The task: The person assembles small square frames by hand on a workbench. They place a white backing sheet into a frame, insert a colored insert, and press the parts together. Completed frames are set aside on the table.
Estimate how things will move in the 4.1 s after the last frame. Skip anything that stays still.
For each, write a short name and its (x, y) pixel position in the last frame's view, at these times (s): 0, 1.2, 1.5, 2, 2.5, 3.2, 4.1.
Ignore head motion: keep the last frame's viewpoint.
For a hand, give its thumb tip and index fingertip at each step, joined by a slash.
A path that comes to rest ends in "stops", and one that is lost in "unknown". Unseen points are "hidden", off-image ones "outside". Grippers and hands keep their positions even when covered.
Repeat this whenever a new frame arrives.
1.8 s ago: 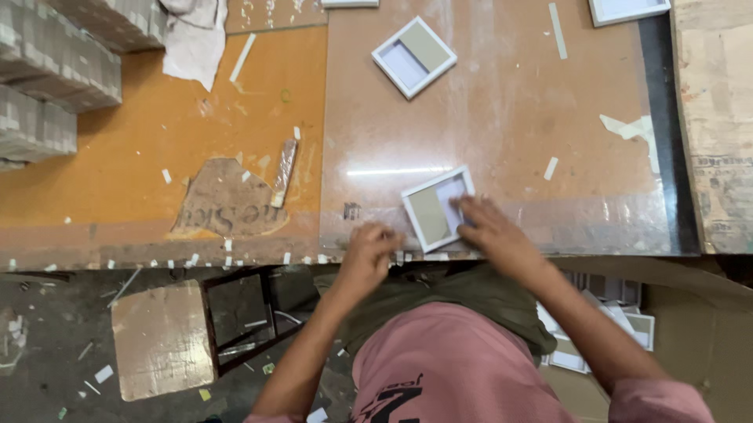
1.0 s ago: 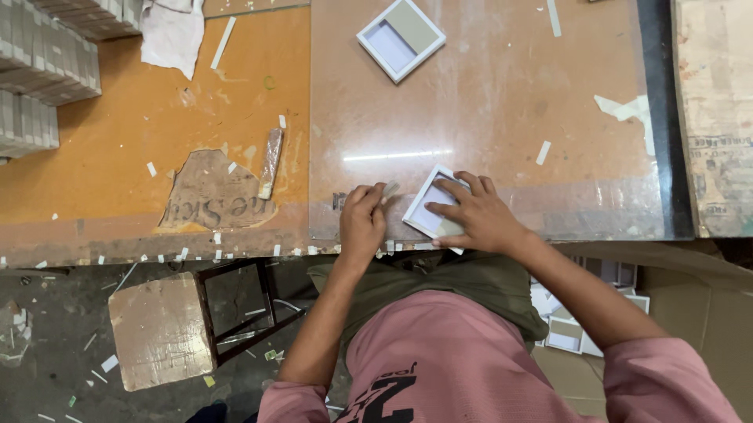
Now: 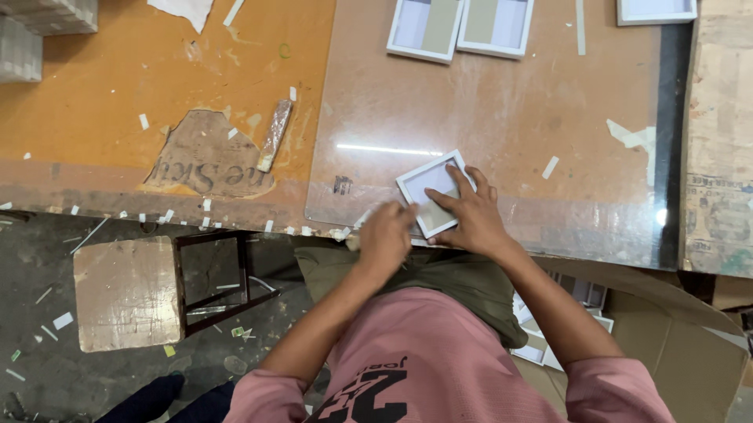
flat smoothing stick: (394, 220) (423, 197) (425, 190) (420, 285) (424, 190) (400, 225) (396, 213)
white square box frame: (438, 195) (436, 212) (433, 219) (441, 201) (430, 189) (425, 185) (399, 184)
left hand: (404, 221)/(416, 205) (419, 206)/(428, 186) (416, 198)/(429, 174) (439, 285)/(464, 268) (413, 197)/(427, 169) (415, 226)/(407, 207) (412, 226)/(411, 184)
right hand: (435, 245)/(428, 192) (448, 235)/(433, 202) (452, 201)/(432, 194) (486, 186)/(438, 173) (429, 212)/(428, 213) (447, 194)/(438, 195) (427, 218)/(406, 204)

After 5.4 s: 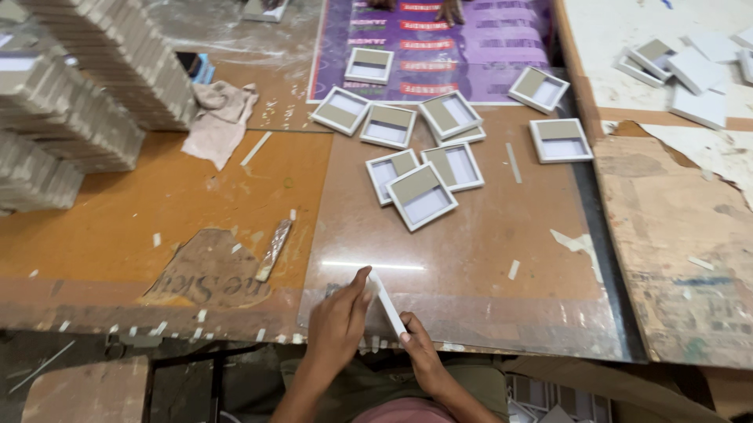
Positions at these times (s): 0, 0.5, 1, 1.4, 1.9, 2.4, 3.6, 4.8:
flat smoothing stick: (367, 289) (373, 273) (337, 343) (372, 305) (344, 351) (366, 281) (401, 276) (383, 283)
white square box frame: (388, 305) (387, 312) (385, 312) (388, 313) (389, 319) (403, 321) (402, 300) (394, 300)
left hand: (374, 299)/(373, 271) (378, 278)/(374, 261) (378, 315)/(377, 310) (388, 319)/(383, 296) (402, 329)/(397, 317) (367, 285)/(368, 269) (395, 282)/(400, 272) (378, 291)/(391, 282)
right hand: (402, 334)/(394, 328) (402, 336)/(394, 336) (404, 337)/(393, 336) (396, 365)/(396, 347) (418, 352)/(395, 341) (417, 359)/(403, 326) (425, 341)/(445, 301) (402, 336)/(410, 310)

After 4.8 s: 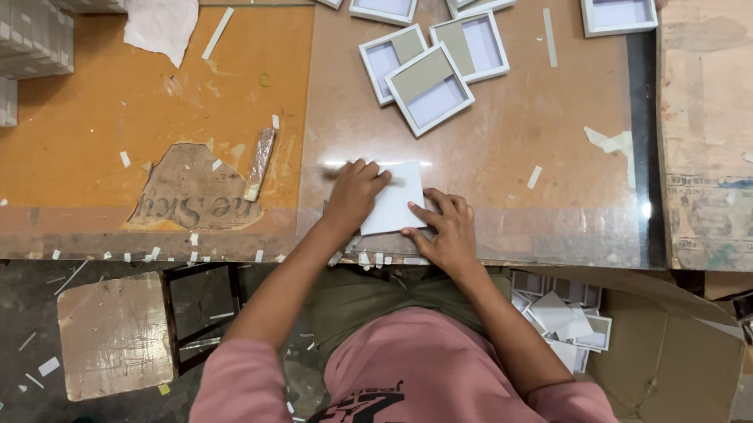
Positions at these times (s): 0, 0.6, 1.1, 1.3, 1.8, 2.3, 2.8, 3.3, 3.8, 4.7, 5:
flat smoothing stick: (379, 180) (387, 202) (334, 250) (330, 262) (332, 272) (336, 186) (336, 179) (322, 163) (349, 200) (386, 225) (343, 162)
white square box frame: (392, 199) (379, 203) (364, 196) (420, 221) hidden hidden hidden hidden hidden hidden hidden
white square box frame: (429, 89) (429, 89) (429, 89) (429, 89) (429, 89) (336, 210) (357, 204) (348, 205) (365, 196) (374, 189) (384, 198)
left hand: (374, 190)/(388, 178) (384, 221)/(384, 204) (335, 257)/(329, 244) (330, 264)/(325, 251) (328, 264)/(334, 262) (339, 198)/(335, 175) (361, 172)/(356, 149) (345, 161)/(346, 149) (363, 188)/(368, 175) (391, 222)/(405, 203) (363, 148)/(360, 122)
right hand: (403, 234)/(410, 207) (404, 237)/(416, 206) (325, 217)/(341, 165) (387, 235)/(395, 195) (393, 159)/(414, 115) (384, 234)/(374, 204) (394, 228)/(382, 205) (389, 237)/(377, 217) (390, 226)/(383, 191) (389, 223)/(390, 189) (394, 223)/(392, 189)

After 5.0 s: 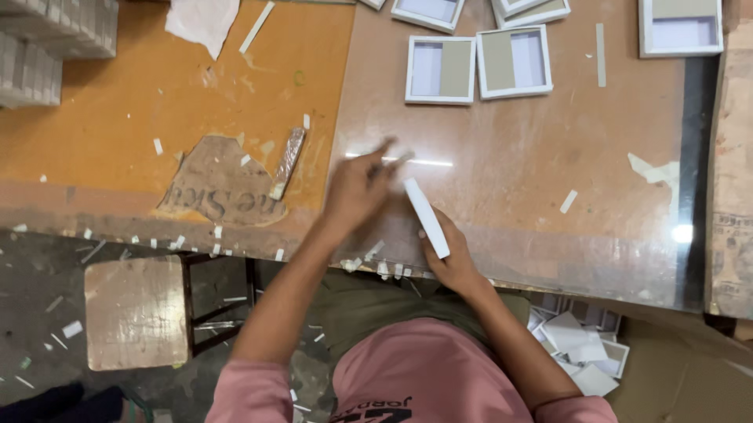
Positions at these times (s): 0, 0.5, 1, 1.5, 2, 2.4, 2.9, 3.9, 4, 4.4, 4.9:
flat smoothing stick: (379, 172) (429, 234) (381, 138) (441, 233) (423, 252) (412, 240) (388, 223) (381, 236) (382, 257) (390, 191) (399, 214)
white square box frame: (426, 219) (420, 208) (426, 204) (431, 230) (425, 210) (426, 223) (414, 227) (419, 207) (414, 209) (440, 208) (435, 209)
left hand: (401, 158)/(400, 132) (438, 238)/(429, 199) (390, 146)/(392, 138) (452, 241)/(445, 214) (454, 264)/(446, 222) (424, 240)/(416, 229) (393, 224)/(414, 210) (376, 243)/(386, 235) (375, 262)/(390, 255) (387, 195)/(401, 181) (396, 227)/(405, 213)
right hand: (423, 235)/(423, 200) (435, 246)/(429, 209) (432, 229)/(433, 219) (435, 257)/(433, 236) (422, 268)/(421, 242) (416, 269)/(415, 241) (409, 267)/(409, 247) (402, 254)/(414, 242) (411, 256)/(416, 241) (440, 246)/(458, 182) (427, 244)/(453, 198)

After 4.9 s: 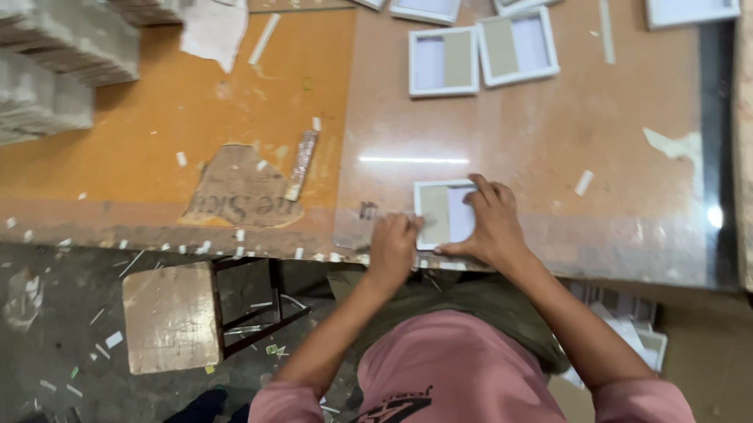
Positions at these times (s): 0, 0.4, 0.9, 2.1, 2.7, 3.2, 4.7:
flat smoothing stick: (414, 223) (373, 237) (348, 206) (360, 179) (360, 190) (362, 199) (455, 233)
white square box frame: (447, 215) (439, 223) (377, 159) outside hidden hidden hidden
white square box frame: (444, 61) (444, 61) (444, 61) (444, 61) (436, 111) (461, 206) (439, 210)
left hand: (412, 236)/(420, 222) (380, 256)/(386, 240) (340, 182)/(344, 181) (359, 175)/(356, 170) (352, 168)/(354, 169) (362, 178)/(358, 165) (460, 239)/(457, 217)
right hand: (444, 251)/(467, 204) (438, 273)/(443, 208) (399, 205)/(393, 165) (319, 35)/(311, 3) (411, 135)/(416, 112) (477, 233)/(475, 206) (475, 231)/(455, 241)

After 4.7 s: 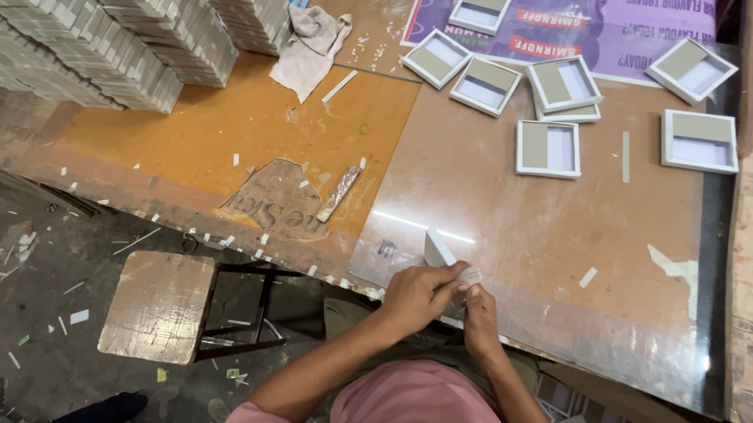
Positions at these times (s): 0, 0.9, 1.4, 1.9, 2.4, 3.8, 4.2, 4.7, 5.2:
flat smoothing stick: (459, 280) (464, 279) (423, 226) (449, 300) (441, 250) (436, 207) (426, 213) (435, 240) (417, 228)
white square box frame: (445, 258) (448, 259) (448, 277) (444, 272) (445, 263) (467, 226) (455, 231) (461, 238) (453, 243)
left hand: (462, 286)/(464, 265) (462, 280)/(466, 268) (434, 225)/(435, 223) (449, 299)/(455, 285) (447, 257)/(450, 243) (455, 222)/(471, 211) (438, 213)/(445, 211) (464, 268)/(474, 262) (417, 239)/(419, 234)
right hand: (475, 286)/(453, 291) (456, 296)/(459, 264) (453, 319)/(459, 269) (443, 312)/(439, 273) (439, 306)/(441, 284) (438, 248)/(501, 220) (442, 271)/(494, 212) (457, 281)/(501, 218) (454, 285)/(485, 227)

